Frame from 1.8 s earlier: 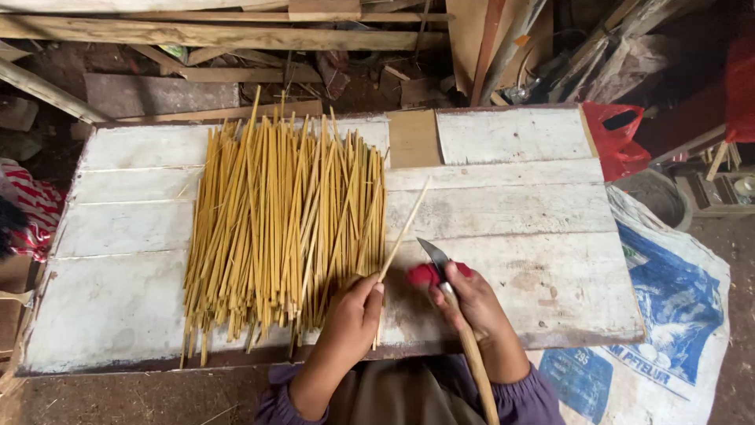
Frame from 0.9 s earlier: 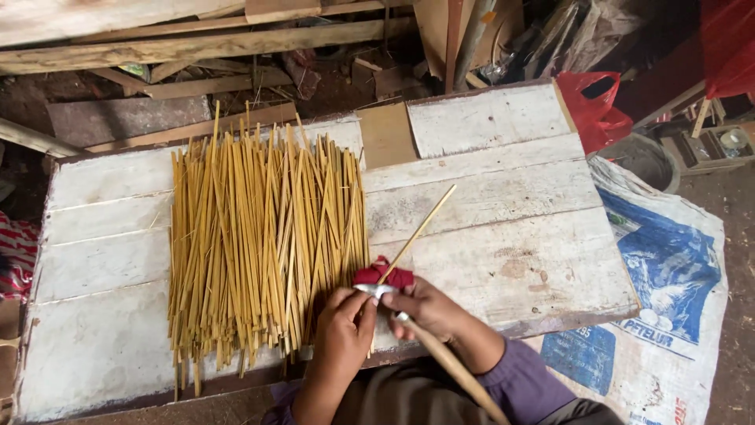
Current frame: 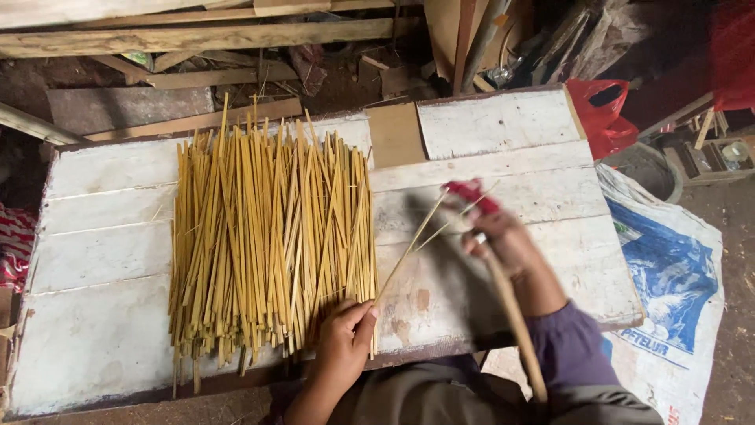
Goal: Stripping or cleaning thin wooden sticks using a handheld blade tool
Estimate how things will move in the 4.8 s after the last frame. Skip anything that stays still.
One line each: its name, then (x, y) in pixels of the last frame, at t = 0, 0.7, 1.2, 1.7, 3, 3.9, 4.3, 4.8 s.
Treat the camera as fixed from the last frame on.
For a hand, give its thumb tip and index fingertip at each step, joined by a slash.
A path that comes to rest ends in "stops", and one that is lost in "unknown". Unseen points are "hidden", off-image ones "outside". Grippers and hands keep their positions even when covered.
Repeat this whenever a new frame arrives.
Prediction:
knife with long wooden handle: (505, 289) (484, 338) (507, 314) (518, 290) (448, 349) (476, 305) (493, 276) (451, 343)
thin bamboo stick: (407, 251) (421, 253) (426, 251) (421, 258) (414, 250) (407, 250) (405, 255) (401, 250)
left hand: (375, 310)/(376, 301) (392, 306)/(396, 293) (393, 306)/(394, 294) (388, 313)/(393, 302) (385, 314)/(386, 301) (369, 314)/(373, 297) (374, 310)/(376, 295) (372, 306)/(373, 293)
right hand: (473, 221)/(461, 197) (430, 277)/(409, 247) (465, 240)/(449, 217) (483, 212)/(470, 185) (404, 297)/(381, 280) (423, 252)/(407, 246) (461, 204)/(447, 196) (389, 296)/(377, 291)

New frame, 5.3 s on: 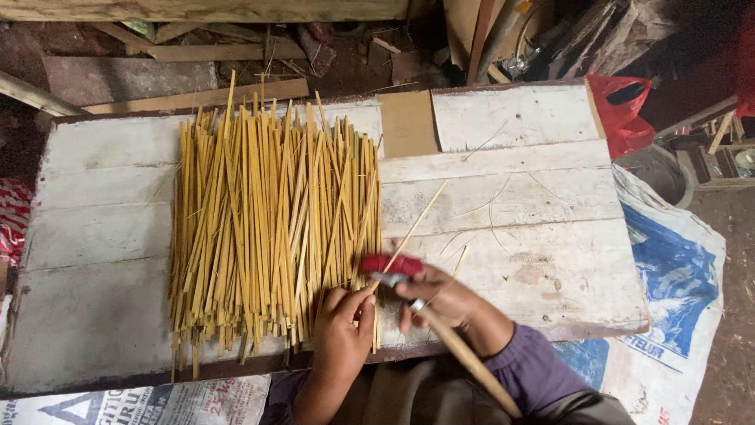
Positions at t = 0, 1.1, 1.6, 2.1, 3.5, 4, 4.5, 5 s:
knife with long wooden handle: (454, 342) (478, 318) (511, 277) (475, 314) (484, 310) (499, 310) (513, 313) (492, 342)
thin bamboo stick: (405, 241) (404, 249) (405, 253) (414, 251) (413, 255) (411, 265) (418, 269) (391, 239)
left hand: (370, 300)/(372, 285) (367, 307)/(364, 298) (367, 315)/(363, 302) (370, 314)/(371, 296) (366, 307)/(367, 297) (367, 311)/(370, 300) (393, 302)/(395, 290) (370, 242)/(368, 237)
right hand: (397, 289)/(371, 259) (431, 245)/(419, 209) (481, 200)/(461, 175) (428, 259)/(427, 268) (451, 232)/(444, 234) (463, 233)/(463, 240) (489, 234)/(484, 232) (474, 259)/(442, 246)

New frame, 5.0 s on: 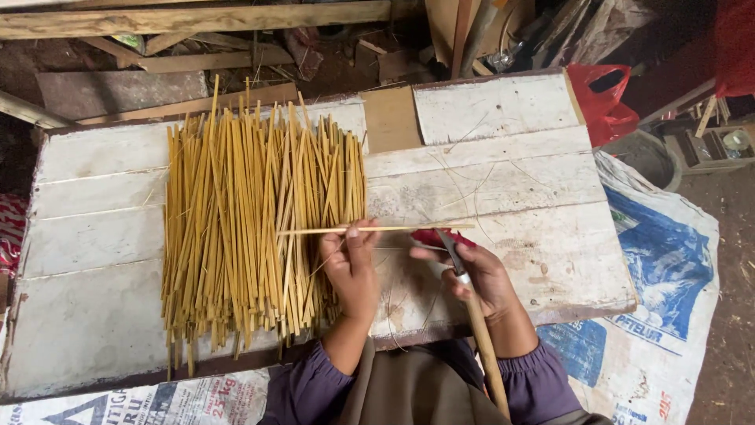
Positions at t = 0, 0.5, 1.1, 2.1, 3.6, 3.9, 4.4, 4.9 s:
knife with long wooden handle: (479, 325) (487, 320) (484, 297) (474, 303) (472, 313) (472, 321) (495, 292) (441, 341)
thin bamboo stick: (375, 229) (430, 235) (397, 247) (405, 246) (407, 257) (406, 251) (418, 255) (406, 241)
left hand: (354, 233)/(353, 228) (396, 259)/(370, 201) (360, 305)/(361, 296) (377, 303)/(381, 302) (378, 309)/(383, 298) (377, 312)/(379, 298) (387, 306)/(390, 298) (376, 295)/(378, 288)
right hand: (458, 245)/(427, 234) (460, 247)/(453, 229) (439, 225)/(427, 222) (421, 240)/(411, 241) (419, 256)/(406, 251) (426, 253)/(402, 238) (461, 216)/(464, 222) (400, 282)/(394, 296)

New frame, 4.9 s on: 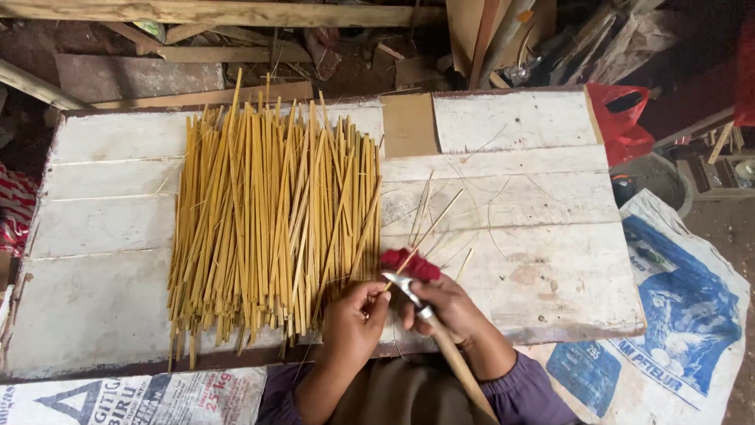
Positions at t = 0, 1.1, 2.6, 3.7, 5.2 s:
knife with long wooden handle: (449, 349) (452, 347) (486, 304) (472, 324) (483, 315)
thin bamboo stick: (419, 246) (415, 250) (415, 250) (410, 266) (417, 267)
right hand: (411, 287)/(403, 300) (398, 291)/(388, 293) (456, 234)/(433, 204) (433, 264)/(416, 239) (460, 253)/(453, 251)

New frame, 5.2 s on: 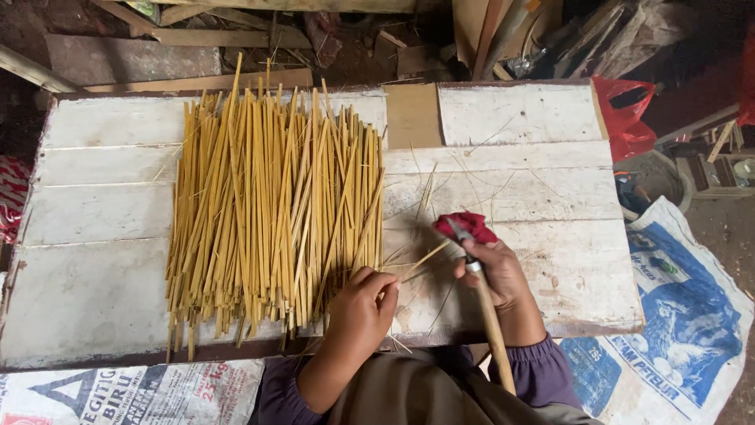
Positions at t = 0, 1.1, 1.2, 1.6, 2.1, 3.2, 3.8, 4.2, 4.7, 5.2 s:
knife with long wooden handle: (487, 309) (482, 327) (485, 326) (472, 329) (501, 298) (473, 321) (532, 268) (473, 315) (519, 273) (482, 293)
thin bamboo stick: (422, 261) (430, 268) (439, 260) (446, 241) (440, 248) (430, 236) (425, 247) (425, 247) (428, 237) (419, 243)
left hand: (393, 286)/(397, 277) (389, 309)/(383, 332) (390, 302)/(375, 325) (389, 305)/(392, 303) (377, 311)/(377, 313) (383, 289)/(384, 285) (372, 302)/(373, 298) (379, 300)/(379, 297) (372, 291)/(372, 289) (364, 296)/(364, 289)
right hand: (465, 247)/(458, 245) (453, 259)/(433, 252) (455, 257)/(431, 254) (439, 264)/(416, 249) (471, 235)/(465, 233) (436, 262)/(447, 279) (526, 196)/(511, 174) (433, 260)/(439, 273) (508, 203)/(501, 173) (452, 234)/(446, 229)

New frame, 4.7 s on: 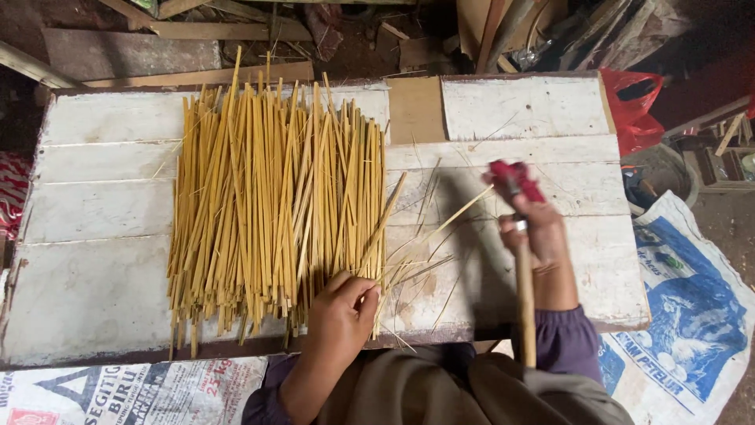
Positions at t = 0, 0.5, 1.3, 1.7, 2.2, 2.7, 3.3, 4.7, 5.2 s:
knife with long wooden handle: (524, 272) (486, 291) (466, 311) (446, 322) (507, 285) (377, 251) (266, 239) (486, 326) (456, 347)
thin bamboo stick: (432, 235) (422, 241) (405, 231) (417, 243) (425, 249) (252, 166) (137, 188) (135, 221) (135, 221)
thin bamboo stick: (380, 228) (380, 228) (380, 228) (380, 228) (380, 228) (380, 228) (380, 228) (410, 221) (435, 230)
left hand: (374, 289)/(374, 288) (366, 294)/(366, 287) (363, 279)/(359, 279) (368, 287)/(364, 289) (362, 302)/(362, 300) (236, 282)/(231, 265) (138, 251)/(133, 248) (385, 260)/(385, 249) (393, 290)/(395, 277)
right hand: (514, 201)/(506, 169) (456, 231)/(449, 226) (437, 251)/(434, 250) (405, 272)/(404, 271) (486, 219)/(475, 209) (308, 192)/(282, 146) (145, 176)/(144, 167) (464, 246)/(453, 238) (407, 287)/(395, 284)

